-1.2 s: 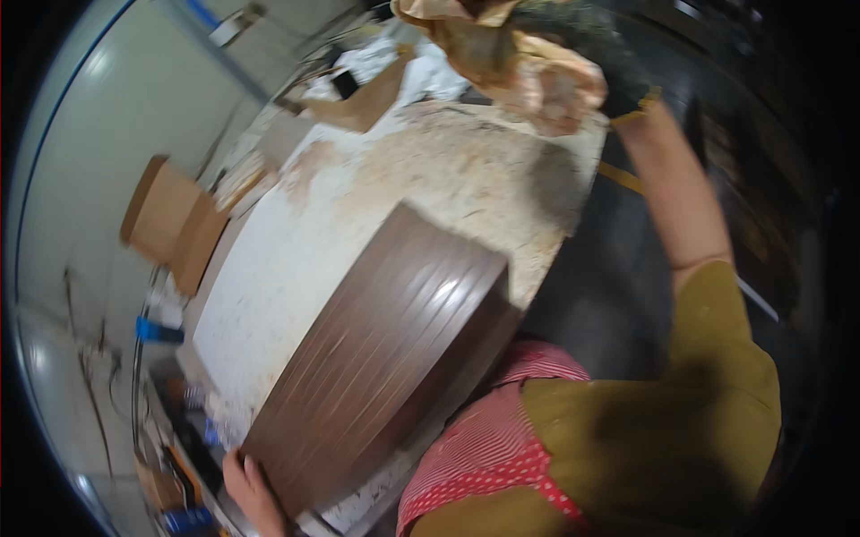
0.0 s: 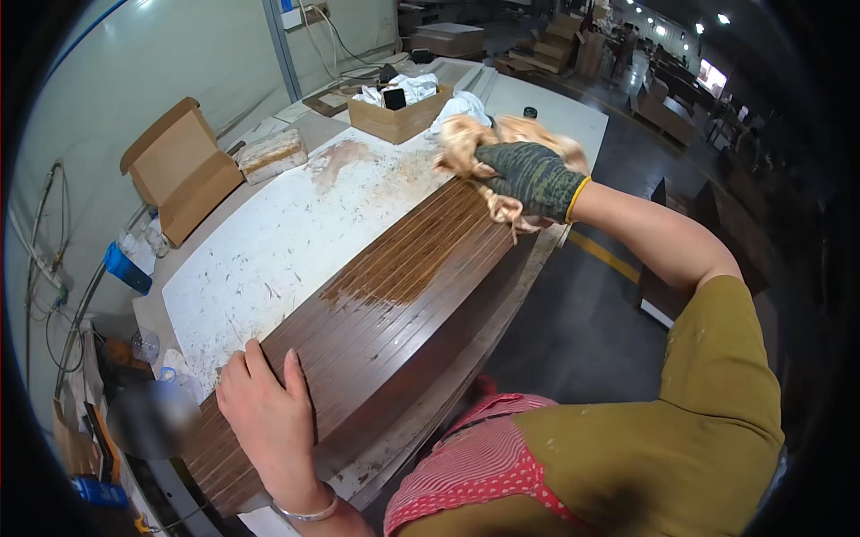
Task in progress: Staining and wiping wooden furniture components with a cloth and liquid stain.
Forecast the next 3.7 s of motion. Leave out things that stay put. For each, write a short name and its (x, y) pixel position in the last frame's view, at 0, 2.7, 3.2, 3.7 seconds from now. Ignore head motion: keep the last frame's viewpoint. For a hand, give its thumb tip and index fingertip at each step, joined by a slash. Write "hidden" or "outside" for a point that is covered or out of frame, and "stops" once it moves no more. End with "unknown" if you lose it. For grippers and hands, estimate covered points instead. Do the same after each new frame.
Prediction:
stained orange cloth: (494, 154) (484, 181) (533, 167) (514, 196)
stack of dark wooden panels: (370, 336) (387, 320) (399, 300) (379, 315)
left hand: (287, 360)/(251, 347) (280, 354)/(250, 341) (272, 349)/(245, 335) (270, 346)/(243, 333)
right hand: (469, 177)/(464, 190) (501, 195)/(474, 175) (546, 158)/(523, 194) (537, 223)/(503, 221)

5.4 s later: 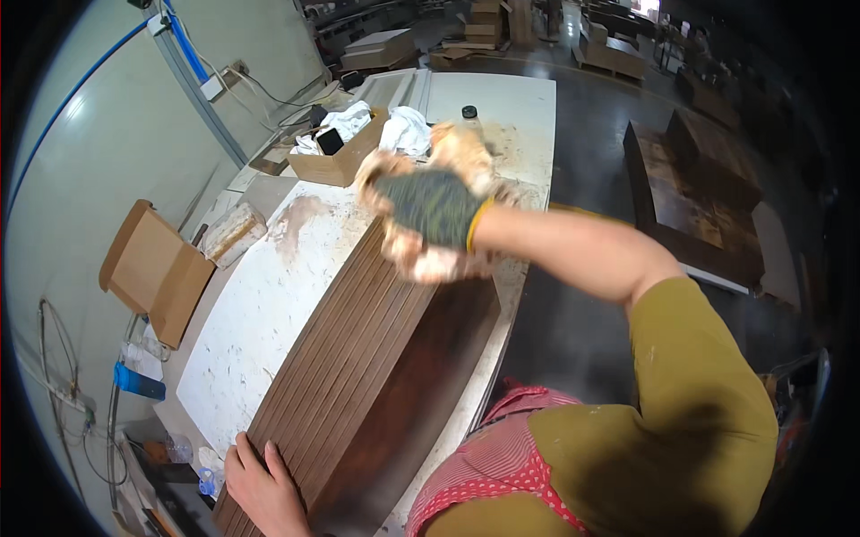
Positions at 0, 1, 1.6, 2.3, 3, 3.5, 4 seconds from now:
stained orange cloth: (427, 201) (410, 224) (422, 224) (524, 212) (491, 201) (435, 228) (423, 227)
stack of dark wooden panels: (356, 376) (356, 400) (372, 365) (398, 349) (387, 355) (374, 389) (364, 386)
left hand: (270, 448)/(243, 442) (279, 456)/(249, 450) (281, 458)/(251, 451) (286, 468)/(256, 459) (293, 469)/(261, 461) (290, 464)/(257, 457) (279, 456)/(249, 449)
right hand: (398, 194)/(398, 193) (380, 279)/(358, 243) (407, 224)/(399, 200) (468, 198)/(440, 181) (466, 186)/(466, 178) (462, 265)/(443, 242) (476, 195)/(442, 202)

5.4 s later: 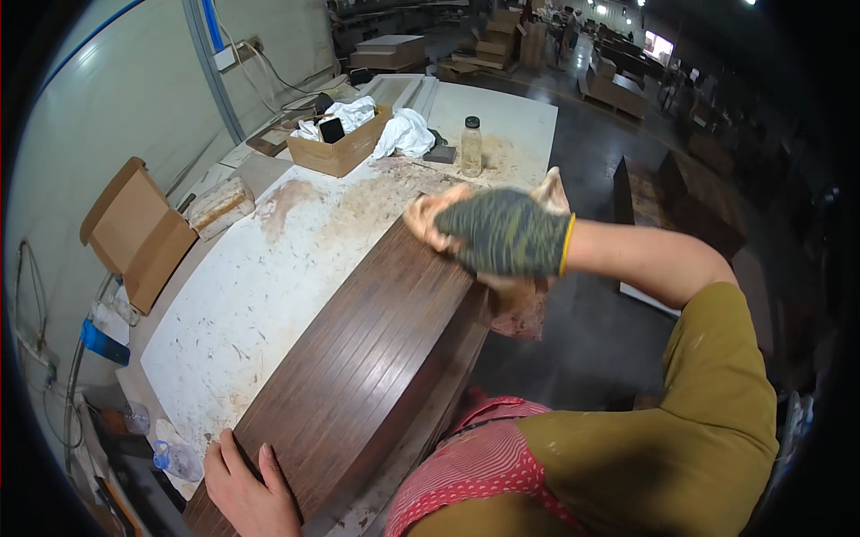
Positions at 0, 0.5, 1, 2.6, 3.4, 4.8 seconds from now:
stained orange cloth: (490, 255) (519, 256) (481, 204) (383, 240) (281, 325) (342, 282)
stack of dark wooden panels: (356, 369) (362, 358) (351, 369) (312, 406) (325, 415) (312, 420)
left hand: (262, 449)/(225, 436) (262, 448)/(224, 435) (259, 448)/(222, 435) (204, 474)/(184, 468) stops
right hand: (452, 266)/(440, 224) (482, 204)/(482, 191) (397, 216)/(391, 221) (346, 297)/(344, 274) (268, 419)/(237, 399) (384, 344)/(339, 345)

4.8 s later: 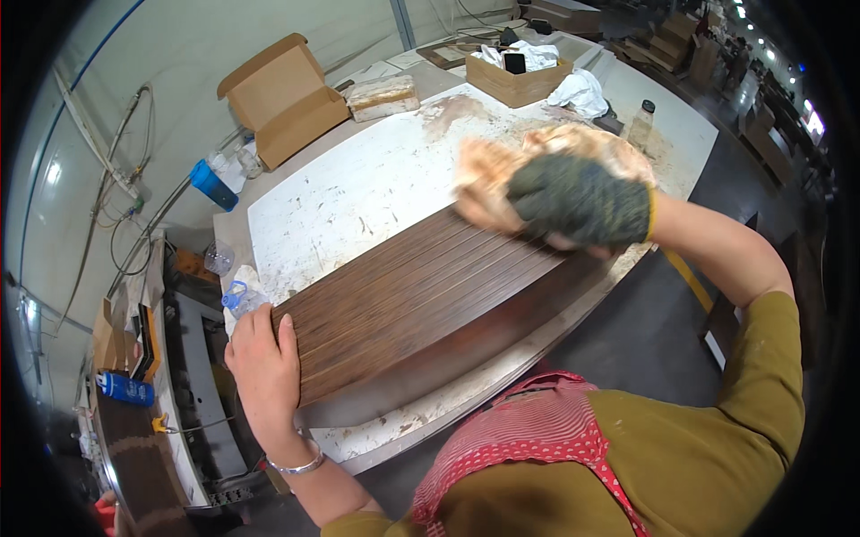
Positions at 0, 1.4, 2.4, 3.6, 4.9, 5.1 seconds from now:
stained orange cloth: (537, 175) (586, 138) (292, 348) (280, 340) (276, 343) (290, 337)
stack of dark wooden panels: (430, 302) (446, 275) (411, 372) hidden (430, 351) (426, 347)
left hand: (284, 321)/(267, 309) (268, 323)/(259, 312) (255, 381)/(236, 350) unknown
right hand: (548, 247)/(513, 228) (563, 138)/(540, 115) (350, 405)/(308, 394) (315, 411)/(281, 393) (308, 407)/(279, 407) (324, 397)/(295, 394)

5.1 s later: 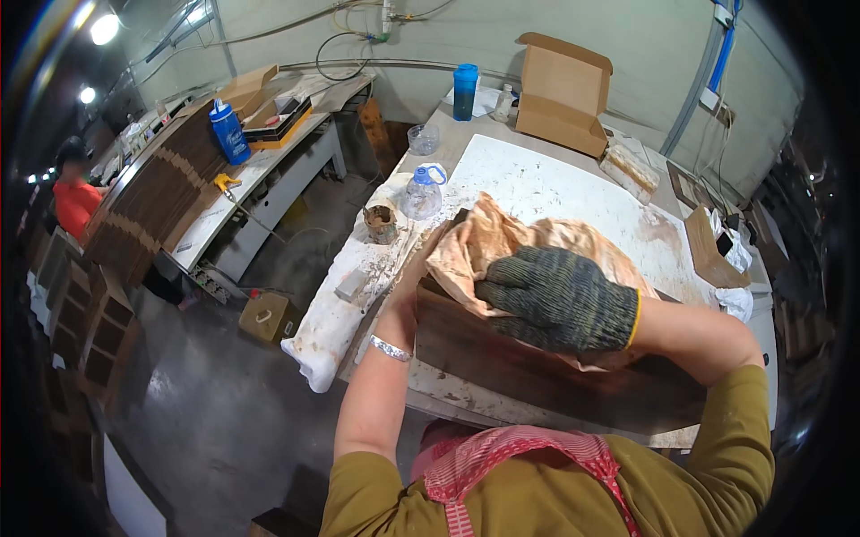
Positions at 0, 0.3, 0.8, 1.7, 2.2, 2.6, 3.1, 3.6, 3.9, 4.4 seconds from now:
stained orange cloth: (517, 255) (532, 264) (491, 244) (506, 249) (647, 321) (676, 339) (716, 315) (705, 332) stops
stack of dark wooden panels: (551, 360) (542, 346) (542, 359) (565, 339) (550, 344) (529, 361) (655, 356) (640, 367) (624, 379) (603, 373)
left hand: (436, 224)/(457, 223) (446, 221)/(465, 222) (437, 235)/(457, 235) (443, 259)/(456, 227) (406, 230)/(431, 232) (375, 252)/(392, 225) (449, 244)/(454, 222) (433, 237)/(418, 220) (407, 241)/(397, 225) (429, 228)/(433, 208)
right hand: (501, 322)/(479, 296) (481, 247)/(477, 238) (444, 299)/(427, 278) (498, 211)/(474, 193) (712, 314)/(707, 302) (744, 330)/(739, 323) (730, 320)/(730, 307) (712, 334)/(719, 326) (691, 351)/(704, 351) (712, 341)/(724, 332)

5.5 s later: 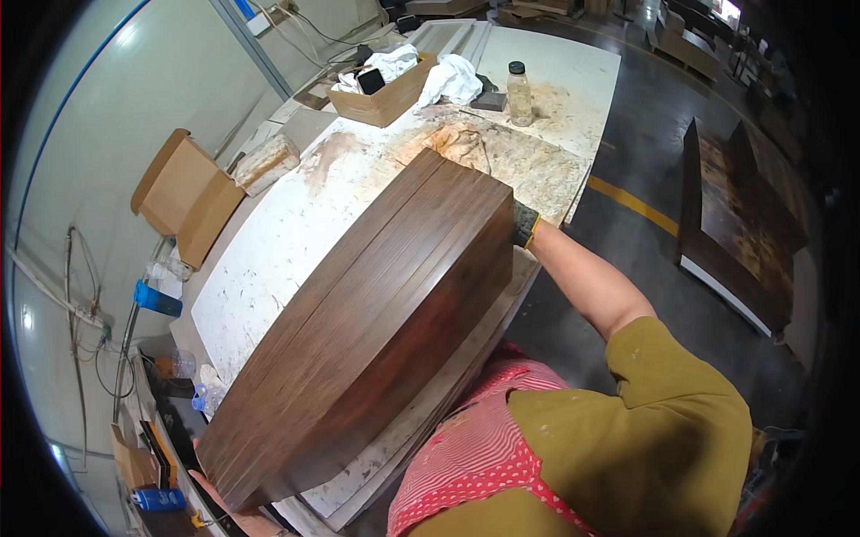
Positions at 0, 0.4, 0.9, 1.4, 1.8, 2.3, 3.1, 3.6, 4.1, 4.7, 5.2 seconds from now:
stack of dark wooden panels: (376, 329) (328, 366) (297, 394) (320, 404) (334, 408) (318, 404) (403, 299) (423, 335) (426, 330) (418, 324) (419, 322)
small clear bottle with black cap: (519, 94) (519, 94) (519, 94) (519, 94) (519, 94) (519, 94) (519, 94) (514, 95) (491, 143) (475, 132) (483, 139)
left hand: (188, 462)/(194, 432) (202, 458)/(207, 434) (263, 467)/(261, 436) (300, 478)/(297, 452) (312, 470)/(300, 457) (243, 510)/(194, 477) (302, 374)/(255, 356) (278, 394)/(248, 381) (280, 388)/(251, 374) (288, 387)/(258, 376) (286, 384)/(257, 373)
right hand: (468, 199)/(452, 191) (519, 99)/(506, 86) (334, 254)/(323, 245) (317, 239)/(332, 227) (327, 232)/(341, 222) (305, 319)/(300, 304) (487, 106)/(493, 98) (501, 104)/(528, 82) (515, 148)/(502, 131) (490, 131)/(487, 125) (501, 142)/(500, 134)

